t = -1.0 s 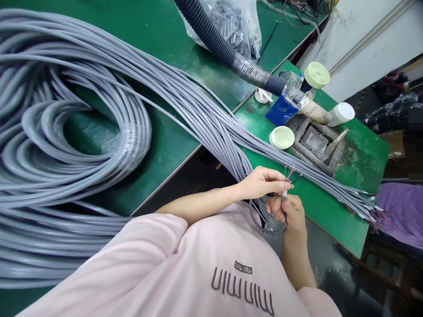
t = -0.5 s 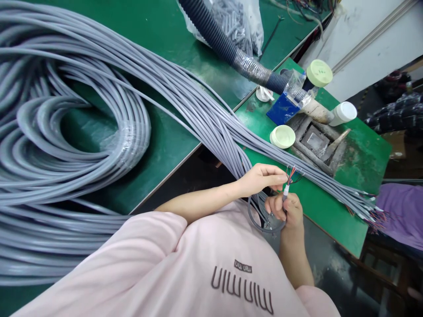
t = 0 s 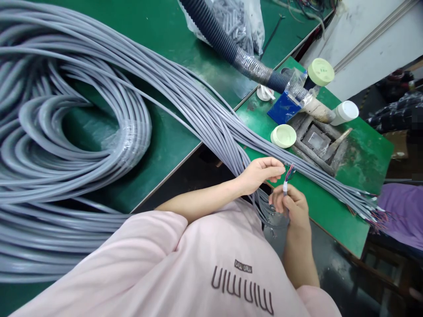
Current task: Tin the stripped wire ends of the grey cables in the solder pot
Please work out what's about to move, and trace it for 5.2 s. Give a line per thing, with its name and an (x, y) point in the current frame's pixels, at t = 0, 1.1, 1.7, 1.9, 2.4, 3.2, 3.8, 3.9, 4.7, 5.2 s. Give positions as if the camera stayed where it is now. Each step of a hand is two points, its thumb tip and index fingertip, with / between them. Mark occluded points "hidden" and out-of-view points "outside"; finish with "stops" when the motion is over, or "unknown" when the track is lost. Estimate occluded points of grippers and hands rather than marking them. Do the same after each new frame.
grey cable with stripped wire ends: (285, 192) (299, 204) (305, 204) (304, 201) (308, 201) (318, 201) (324, 200) (323, 198) (287, 206) (286, 209)
left hand: (287, 170)/(281, 171) (285, 164)/(280, 165) (275, 161)/(276, 157) (274, 162)/(276, 158) (273, 162)/(275, 160) (273, 162)/(274, 160) (273, 162)/(273, 160) (275, 162)/(275, 161) (296, 186)/(287, 195) (295, 189)/(283, 198)
right hand: (286, 197)/(277, 192) (286, 164)/(285, 167) (291, 136)/(294, 141) (290, 135)/(292, 138) (298, 135)/(301, 138) (322, 143)/(326, 144) (327, 146)/(326, 143) (322, 149)/(321, 143) (287, 165)/(286, 171) (287, 167)/(284, 172)

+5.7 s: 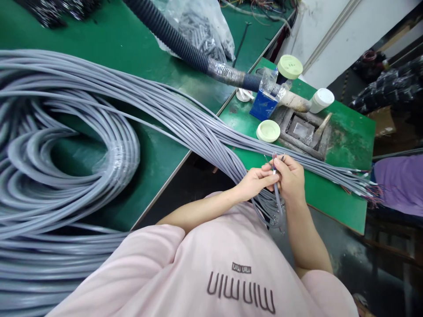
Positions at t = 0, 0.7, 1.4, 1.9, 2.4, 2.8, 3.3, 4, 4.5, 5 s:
grey cable with stripped wire ends: hidden hidden (326, 181) (281, 195) (282, 186) (280, 186) (277, 185) (276, 183) (272, 185) (272, 219)
left hand: (282, 178)/(276, 189) (275, 159)/(277, 155) (285, 185)/(287, 180) (288, 182)/(288, 187) (283, 174)/(282, 169) (279, 167)/(280, 165) (282, 168)/(276, 166) (280, 167)/(277, 164) (279, 168)/(278, 167) (283, 188)/(287, 186)
right hand: (274, 160)/(272, 165) (300, 241)/(298, 240) (317, 196)/(305, 189) (278, 200)/(274, 214) (279, 187)/(270, 192) (277, 187)/(269, 193) (274, 187)/(266, 193) (272, 185)/(266, 192) (270, 185)/(264, 195) (283, 176)/(275, 181)

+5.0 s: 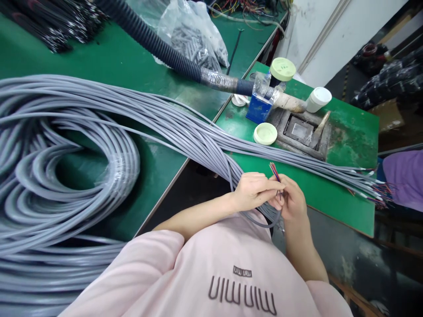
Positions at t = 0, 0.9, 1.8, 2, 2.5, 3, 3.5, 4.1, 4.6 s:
grey cable with stripped wire ends: (270, 225) (282, 200) (287, 185) (291, 179) (289, 176) (301, 175) (306, 175) stops
left hand: (280, 192)/(284, 190) (281, 175)/(281, 174) (271, 164)/(270, 163) (263, 160)/(263, 159) (264, 165)/(266, 164) stops
right hand: (280, 179)/(272, 184) (282, 179)/(285, 181) (280, 154)/(285, 154) (281, 136)/(284, 137) (271, 132)/(271, 131) (302, 127)/(306, 126) (312, 132)/(315, 131) stops

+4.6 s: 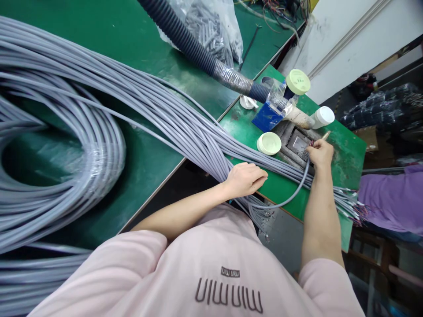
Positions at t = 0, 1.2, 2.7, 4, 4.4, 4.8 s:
grey cable with stripped wire ends: (298, 188) (282, 210) (269, 218) (265, 220) (263, 223) (266, 213)
left hand: (266, 178)/(266, 177) (277, 179)/(276, 176) (283, 204)/(279, 203) (276, 197)/(277, 202) (276, 204)/(276, 209) (271, 186)/(274, 190)
right hand: (309, 148)/(312, 148) (275, 180)/(269, 172) (292, 182)/(288, 186) (285, 184)/(282, 182) (280, 182)/(280, 182) (281, 180)/(279, 177)

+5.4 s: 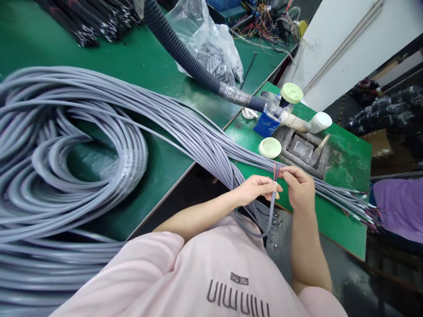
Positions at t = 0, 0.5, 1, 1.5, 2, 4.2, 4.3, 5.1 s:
grey cable with stripped wire ends: (272, 210) (269, 211) (273, 205) (281, 203) (340, 168) (347, 167) (361, 184) (285, 222)
left hand: (278, 186)/(281, 190) (277, 188)/(280, 194) (269, 170)/(275, 175) (271, 166)/(277, 170) (250, 153)/(253, 151) (250, 155)/(252, 152) (251, 154)/(252, 153) (288, 193)/(283, 201)
right hand: (283, 173)/(282, 171) (281, 170)/(282, 173) (279, 184)/(281, 174) (273, 184)/(272, 177) (301, 137)/(296, 135) (329, 142)/(326, 141) (335, 152)/(331, 148) (282, 216)/(284, 209)

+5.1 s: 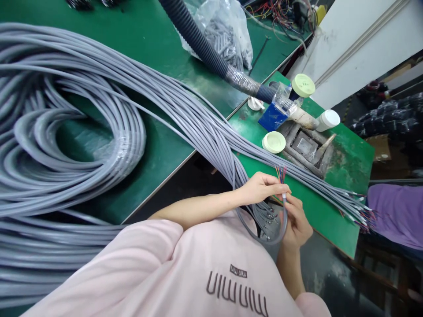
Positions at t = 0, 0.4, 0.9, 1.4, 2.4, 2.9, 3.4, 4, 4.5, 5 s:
grey cable with stripped wire ends: (285, 218) (283, 204) (275, 202) (276, 201) (276, 200) hidden hidden hidden hidden hidden
grey cable with stripped wire ends: hidden hidden hidden hidden hidden hidden hidden hidden (368, 225) (271, 201)
left hand: (291, 190)/(285, 197) (291, 191)/(281, 200) (288, 185)/(277, 195) (287, 183)/(274, 194) (282, 180)/(271, 186) unknown
right hand: (282, 212)/(285, 206) (281, 210)/(286, 202) (274, 207)/(271, 204) stops

